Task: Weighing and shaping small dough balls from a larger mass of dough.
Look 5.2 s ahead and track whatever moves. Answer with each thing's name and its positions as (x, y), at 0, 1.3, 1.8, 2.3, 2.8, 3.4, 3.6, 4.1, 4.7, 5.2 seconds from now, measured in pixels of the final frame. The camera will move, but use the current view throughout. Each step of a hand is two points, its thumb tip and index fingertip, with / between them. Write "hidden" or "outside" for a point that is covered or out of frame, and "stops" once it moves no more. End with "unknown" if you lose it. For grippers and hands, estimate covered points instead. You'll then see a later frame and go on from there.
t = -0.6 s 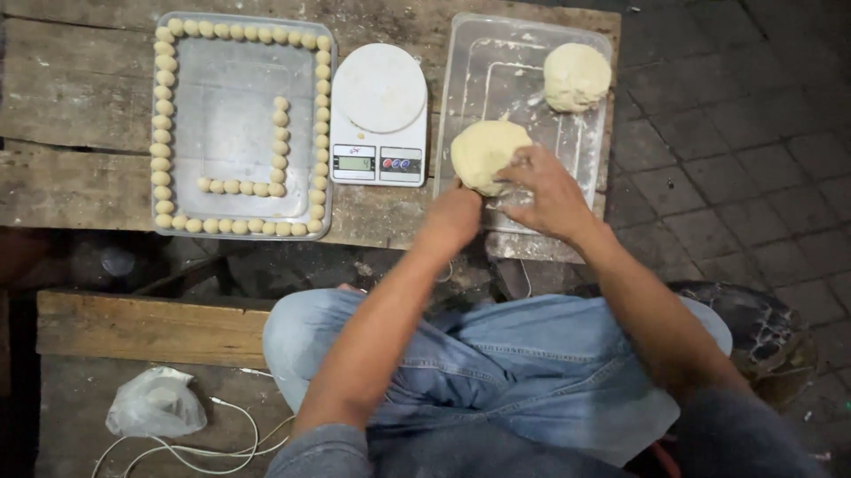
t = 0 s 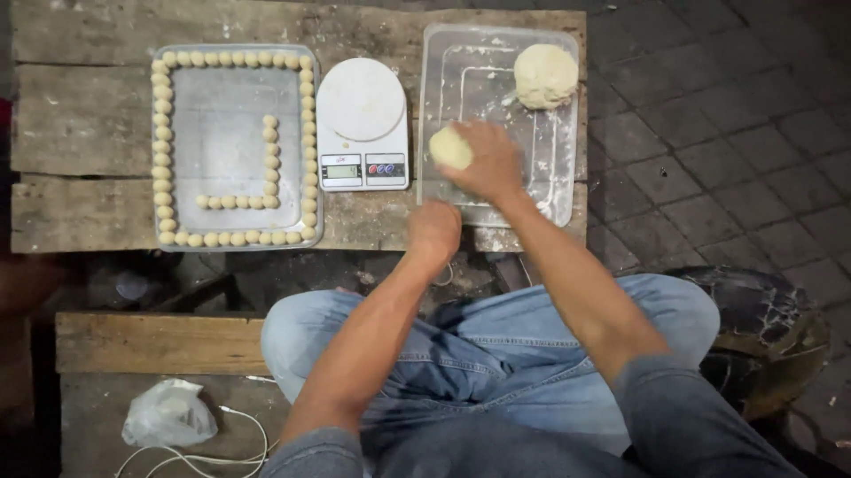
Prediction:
smooth yellowish dough lump: (465, 150) (515, 171) stops
pale floury dough lump: (545, 76) (557, 48) (542, 73) (540, 78) (535, 82) (542, 73) (538, 75) (538, 80) (534, 78) (531, 70)
left hand: (447, 218)/(445, 227) (443, 225)/(446, 220) stops
right hand: (440, 167)/(457, 125) (576, 31)/(559, 32) (502, 88)/(517, 54) (512, 37)/(524, 19) (514, 24)/outside (543, 2)/outside (505, 26)/outside (522, 43)/(543, 6) (512, 32)/outside outside

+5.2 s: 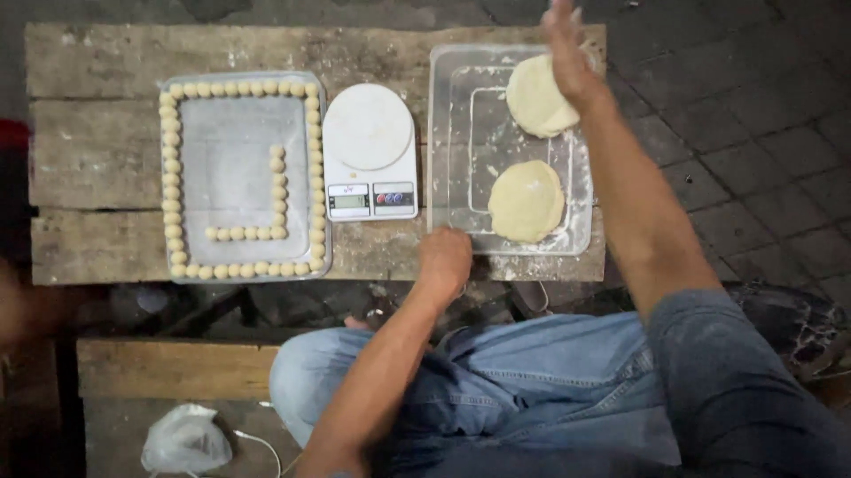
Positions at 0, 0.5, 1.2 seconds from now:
left hand: (455, 258)/(458, 252) (454, 252)/(459, 246) (473, 265)/(459, 246)
right hand: (553, 25)/(558, 4) (567, 60)/(594, 19) (529, 149)/(562, 59)

